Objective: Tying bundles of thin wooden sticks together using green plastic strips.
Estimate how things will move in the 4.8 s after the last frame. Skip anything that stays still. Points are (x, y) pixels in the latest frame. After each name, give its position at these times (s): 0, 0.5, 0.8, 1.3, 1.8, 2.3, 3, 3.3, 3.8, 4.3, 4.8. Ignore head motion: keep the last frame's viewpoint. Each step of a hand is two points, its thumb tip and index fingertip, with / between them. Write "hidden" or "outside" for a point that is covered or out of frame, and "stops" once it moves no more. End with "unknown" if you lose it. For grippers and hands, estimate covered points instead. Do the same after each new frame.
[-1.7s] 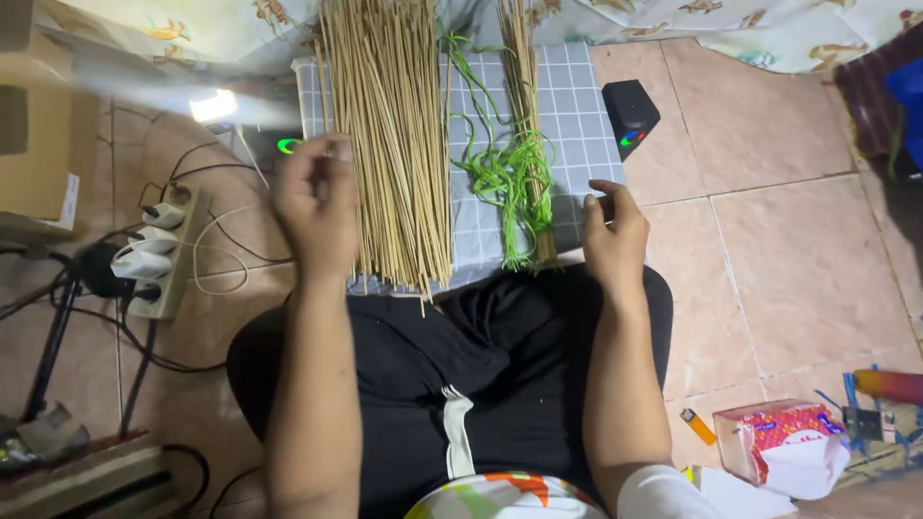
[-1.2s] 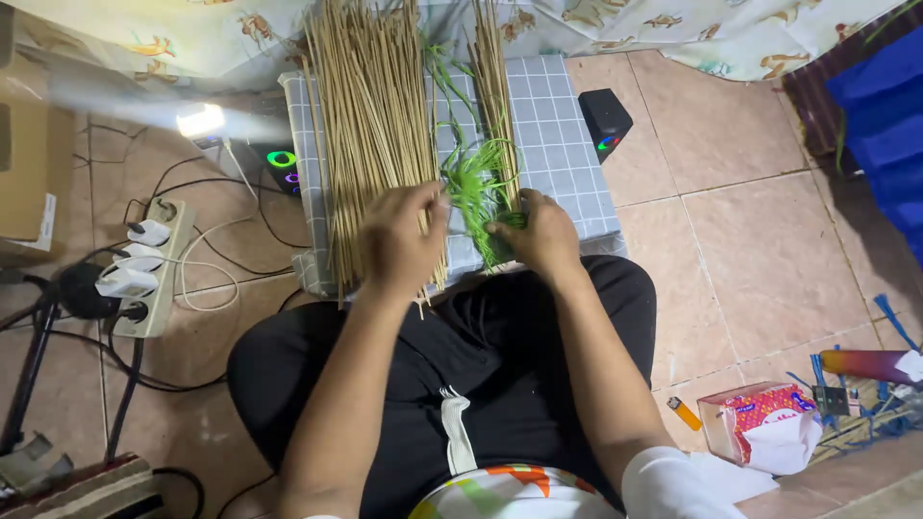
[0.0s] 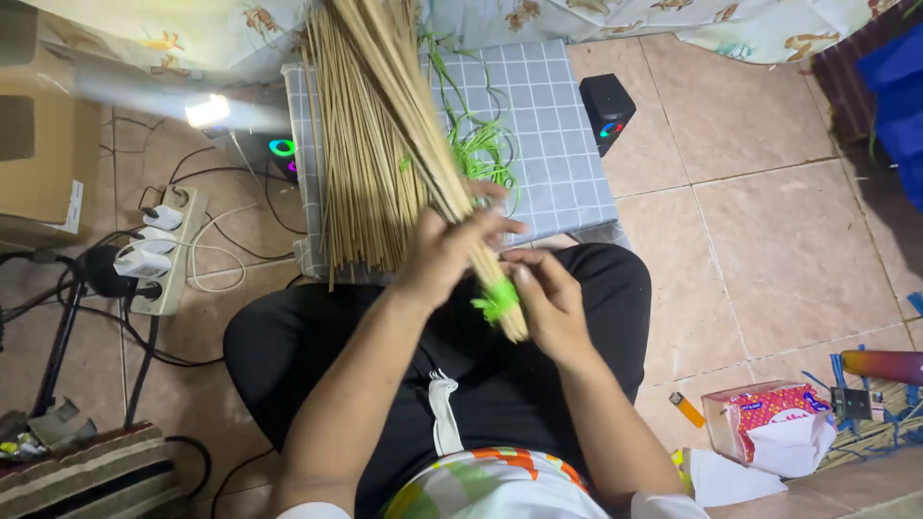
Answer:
small bundle of wooden sticks: (421, 144) (341, 138) (351, 133) (374, 114) (341, 118) (261, 120) (313, 126) (329, 128) (329, 128) (341, 135) (336, 137)
green plastic strip: (498, 300) (416, 285) (421, 287) (454, 227) (412, 236) (413, 230) (408, 237) (402, 239) (404, 244) (414, 244) (420, 256)
left hand: (497, 209)/(503, 188) (412, 198)/(419, 172) (420, 200)/(427, 177) (430, 150)/(438, 125) (372, 138)/(386, 178) (356, 134)/(363, 126) (370, 153)/(365, 113) (376, 157)/(377, 115) (379, 139)/(371, 187) (376, 148)/(399, 113) (360, 148)/(387, 117)
right hand: (518, 274)/(505, 258) (448, 287)/(448, 264) (451, 293)/(448, 261) (436, 309)/(446, 296) (463, 244)/(441, 201) (437, 234)/(437, 220) (437, 245)/(437, 241) (427, 244)/(421, 218) (433, 243)/(431, 245) (438, 260)/(429, 239) (469, 269)/(487, 268)

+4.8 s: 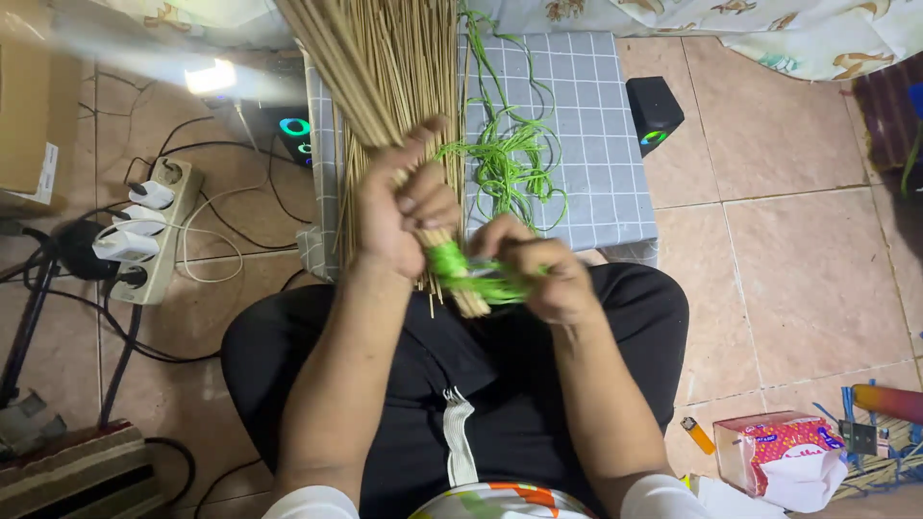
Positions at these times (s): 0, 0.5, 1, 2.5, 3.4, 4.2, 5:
small bundle of wooden sticks: (378, 130) (333, 118) (248, 134) (215, 156) (212, 166) (211, 164) (202, 182)
green plastic strip: (470, 274) (468, 259) (459, 239) (552, 232) (586, 289) (542, 256) (725, 113)
left hand: (411, 149)/(442, 117) (404, 164)/(419, 119) (355, 148)/(355, 110) (305, 145)/(311, 130) (301, 153)/(295, 135) (285, 139)/(274, 126) (253, 152)/(249, 137)
right hand: (516, 289)/(533, 289) (483, 266)/(449, 239) (558, 280)/(548, 295) (831, 239)/(782, 232) (781, 235)/(786, 235) (570, 255)/(563, 252) (788, 62)/(772, 80)

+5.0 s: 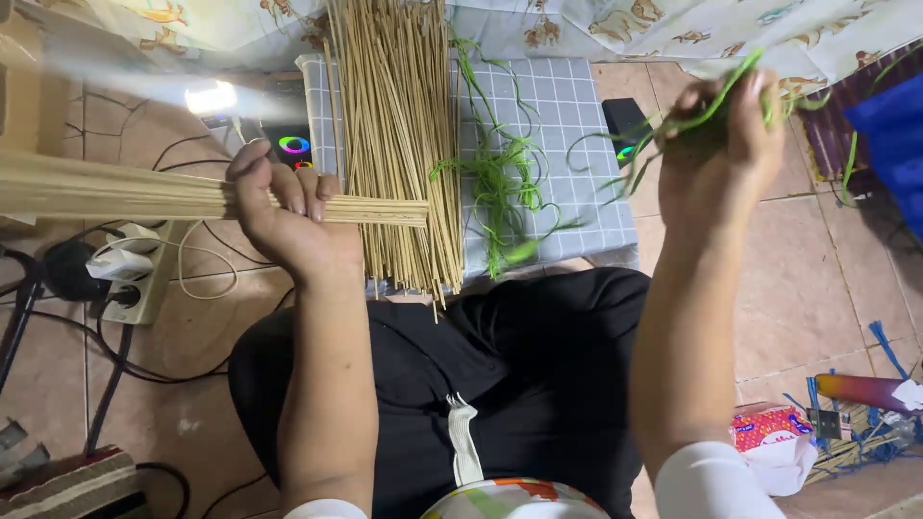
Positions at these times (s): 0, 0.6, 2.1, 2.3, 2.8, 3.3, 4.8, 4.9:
small bundle of wooden sticks: (209, 199) (207, 161) hidden hidden hidden hidden hidden hidden
green plastic strip: (699, 123) (557, 139) (574, 194) stops
left hand: (259, 169)/(256, 155) (319, 158)/(324, 139) (452, 167)/(400, 134) (455, 155)/(394, 119) (412, 150)/(360, 110) (279, 203)/(277, 198) (284, 191)/(279, 188) (288, 179)/(272, 176)
right hand: (753, 76)/(740, 92) (571, 115)/(572, 127) (542, 207)/(574, 174) (542, 205)/(571, 173) (549, 202)/(569, 175) (553, 200)/(563, 184) stops

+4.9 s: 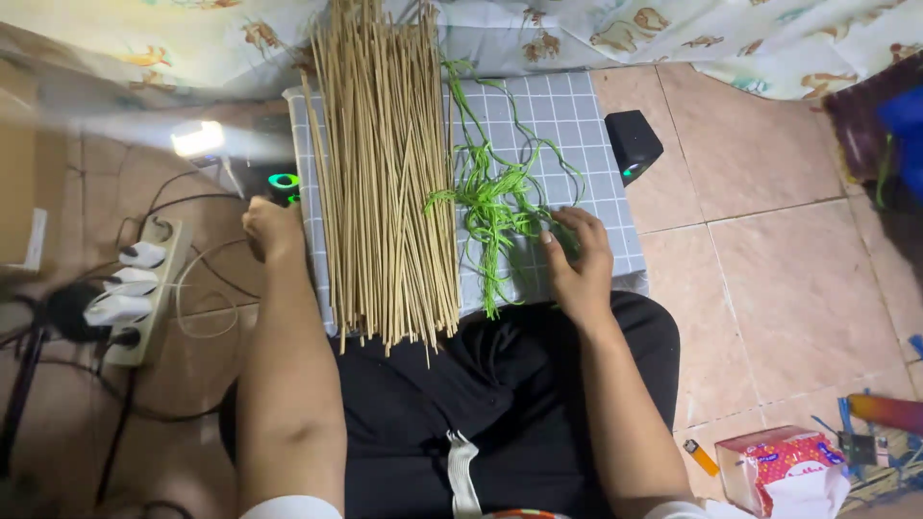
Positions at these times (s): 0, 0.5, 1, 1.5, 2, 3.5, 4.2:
left hand: (289, 211)/(274, 208) (356, 207)/(320, 200) (380, 212)/(346, 209) (367, 204)/(335, 191) (377, 208)/(345, 190) (373, 201)/(326, 168) (374, 200)/(325, 165)
right hand: (543, 233)/(552, 215) (537, 265)/(548, 246) (442, 304)/(446, 263) (377, 294)/(380, 238) (387, 284)/(381, 240) (384, 278)/(390, 224) (381, 279)/(380, 231)

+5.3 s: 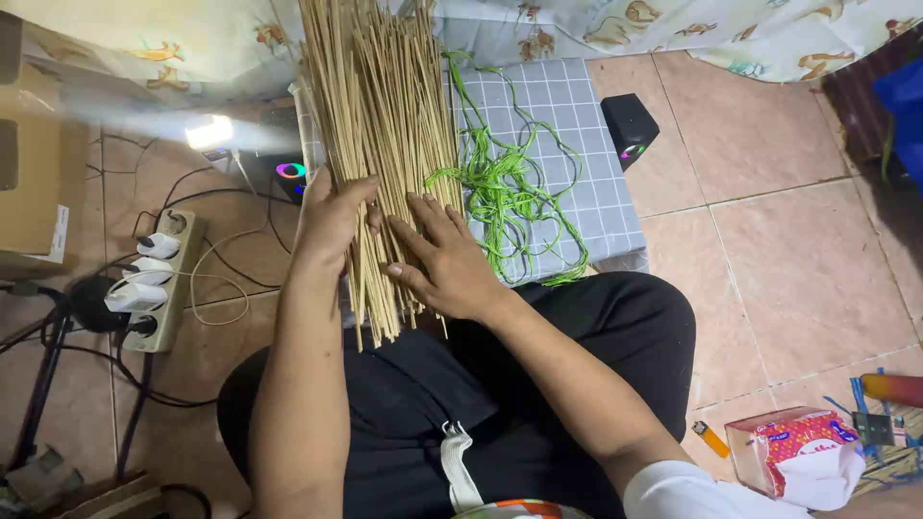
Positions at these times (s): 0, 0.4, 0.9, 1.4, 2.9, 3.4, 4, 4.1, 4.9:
thick bundle of wooden sticks: (343, 161) (331, 162) (303, 142) (272, 136) (284, 136) (291, 140) (322, 136) (312, 138) (235, 149)
thin handful of wooden sticks: hidden hidden hidden hidden (459, 163) (458, 145) (444, 147) (433, 150) (419, 195)
left hand: (376, 175)/(363, 168) (362, 186)/(351, 160) (341, 157)/(336, 156) (331, 162)/(325, 178) (333, 153)/(333, 140) (340, 151)/(347, 142) (360, 152)/(361, 147) (353, 150)/(363, 147) (294, 143)/(306, 134)
right hand: (389, 269)/(390, 219) (389, 268)/(392, 220) (391, 266)/(393, 220) (389, 271)/(390, 221) (486, 246)/(485, 206) (487, 231)/(494, 216) (481, 239)/(471, 234) (484, 252)/(479, 241) (424, 293)/(419, 287)

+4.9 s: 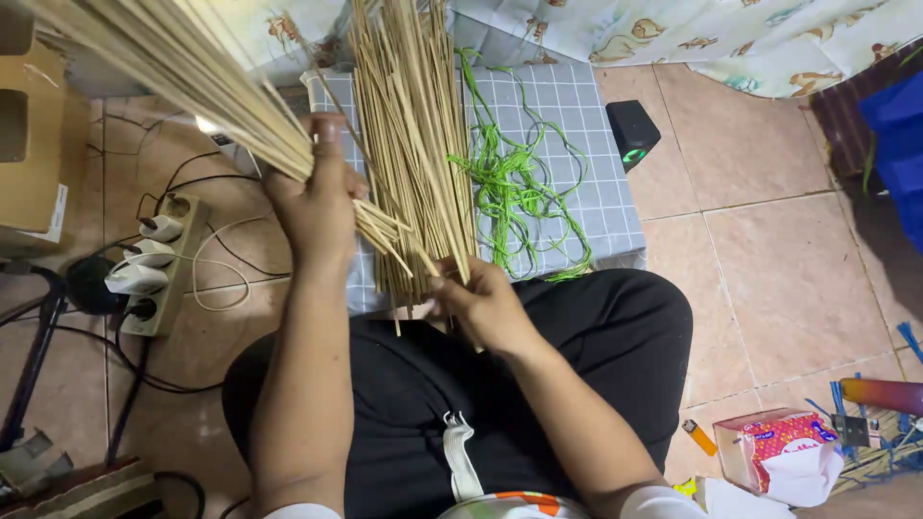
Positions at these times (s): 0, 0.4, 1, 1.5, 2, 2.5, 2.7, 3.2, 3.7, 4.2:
thick bundle of wooden sticks: (267, 130) (295, 129) (352, 130) (348, 147) (354, 143) (292, 152) (297, 148) (387, 139) (576, 121) (630, 142)
thin handful of wooden sticks: (437, 187) (500, 150) (460, 146) (388, 126) hidden hidden hidden hidden hidden hidden
left hand: (325, 127)/(336, 120) (337, 132)/(349, 144) (416, 156)/(426, 167) (420, 175)/(431, 147) (453, 189)/(441, 159) (430, 178)/(431, 166) (439, 183)/(442, 171) (464, 191)/(469, 174) (509, 273)/(490, 178) (504, 256)/(491, 264)
right hand: (438, 283)/(432, 279) (459, 253)/(457, 250) (453, 238)/(444, 223) (446, 232)/(451, 190) (435, 273)/(445, 204) (543, 215)/(478, 189) (555, 212)/(494, 186) (523, 217)/(487, 181) (524, 126)/(518, 81) (492, 199)/(506, 177)

